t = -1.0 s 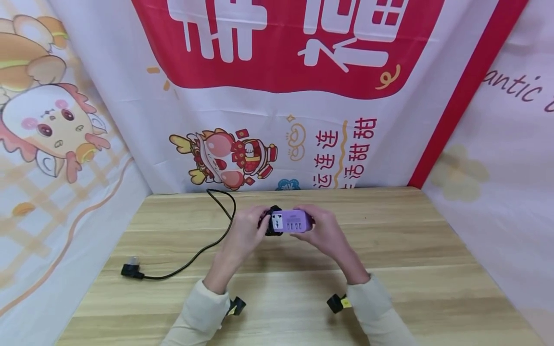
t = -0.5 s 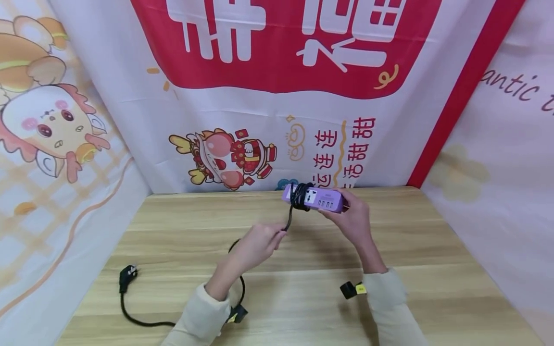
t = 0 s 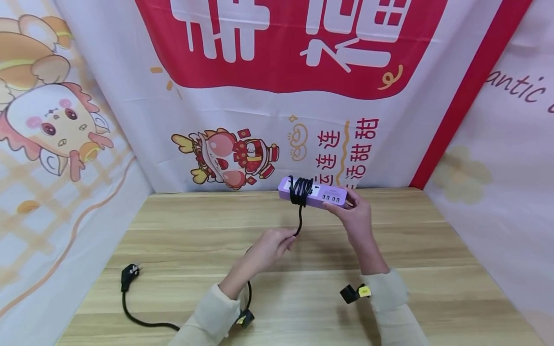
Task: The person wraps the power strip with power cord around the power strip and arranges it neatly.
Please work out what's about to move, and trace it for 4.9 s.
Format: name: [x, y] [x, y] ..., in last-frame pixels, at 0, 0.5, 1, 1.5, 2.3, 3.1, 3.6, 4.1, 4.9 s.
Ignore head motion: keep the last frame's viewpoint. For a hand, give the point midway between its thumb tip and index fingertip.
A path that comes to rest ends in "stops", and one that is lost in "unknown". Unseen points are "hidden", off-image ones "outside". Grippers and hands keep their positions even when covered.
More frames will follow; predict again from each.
purple power strip with black cord: [312, 193] [305, 193] [299, 193] [298, 196] [281, 233] [279, 235] [289, 219] [295, 206] [305, 193]
left hand: [294, 238] [291, 235] [294, 241] [275, 229] [259, 213] [265, 211] [272, 215] [282, 223] [286, 238]
right hand: [326, 195] [319, 195] [312, 196] [314, 197] [294, 226] [289, 229] [296, 216] [305, 207] [318, 196]

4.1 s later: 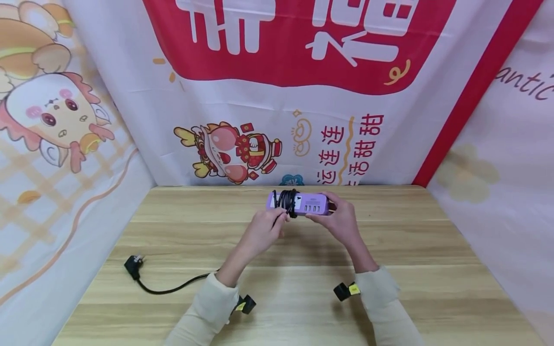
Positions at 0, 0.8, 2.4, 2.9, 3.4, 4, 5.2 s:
purple power strip with black cord: [298, 203] [308, 190] [280, 219] [279, 242] [281, 240] [295, 209] [311, 190]
left hand: [284, 220] [289, 234] unknown
right hand: [308, 204] [321, 193] [297, 214] [291, 230] [290, 231] [302, 207] [321, 193]

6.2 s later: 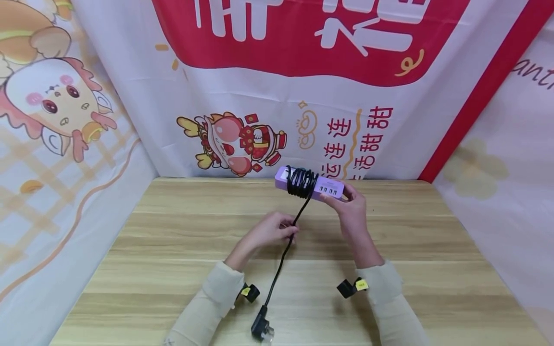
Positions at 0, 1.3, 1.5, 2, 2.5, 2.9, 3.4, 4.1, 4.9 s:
purple power strip with black cord: [309, 184] [302, 189] [300, 190] [297, 192] [292, 207] [288, 219] [284, 225] [286, 217] [296, 192]
left hand: [293, 231] [287, 217] [290, 218] [288, 210] [282, 209] [280, 194] [279, 194] [284, 193] [290, 199]
right hand: [323, 187] [319, 189] [318, 189] [316, 192] [310, 202] [303, 212] [296, 218] [295, 213] [303, 193]

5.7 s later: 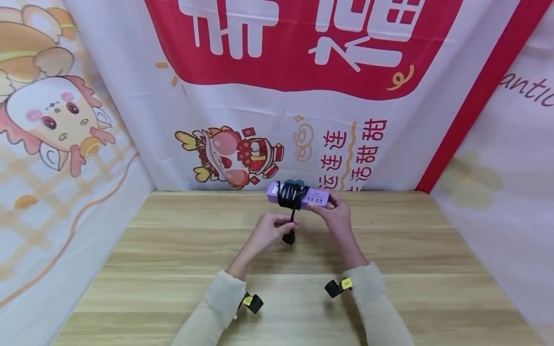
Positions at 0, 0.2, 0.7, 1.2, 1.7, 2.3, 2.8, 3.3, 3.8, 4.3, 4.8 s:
purple power strip with black cord: [298, 196] [297, 196] [294, 195] [289, 199] [279, 214] [269, 230] [271, 244] [275, 249] [276, 249] [275, 250] hidden
left hand: [293, 224] [295, 226] [291, 227] [290, 228] [283, 226] [276, 224] [278, 225] [285, 230] [275, 227] [257, 248] unknown
right hand: [310, 197] [309, 197] [307, 197] [303, 198] [295, 207] [285, 222] [285, 236] [288, 241] [289, 242] [293, 228] unknown

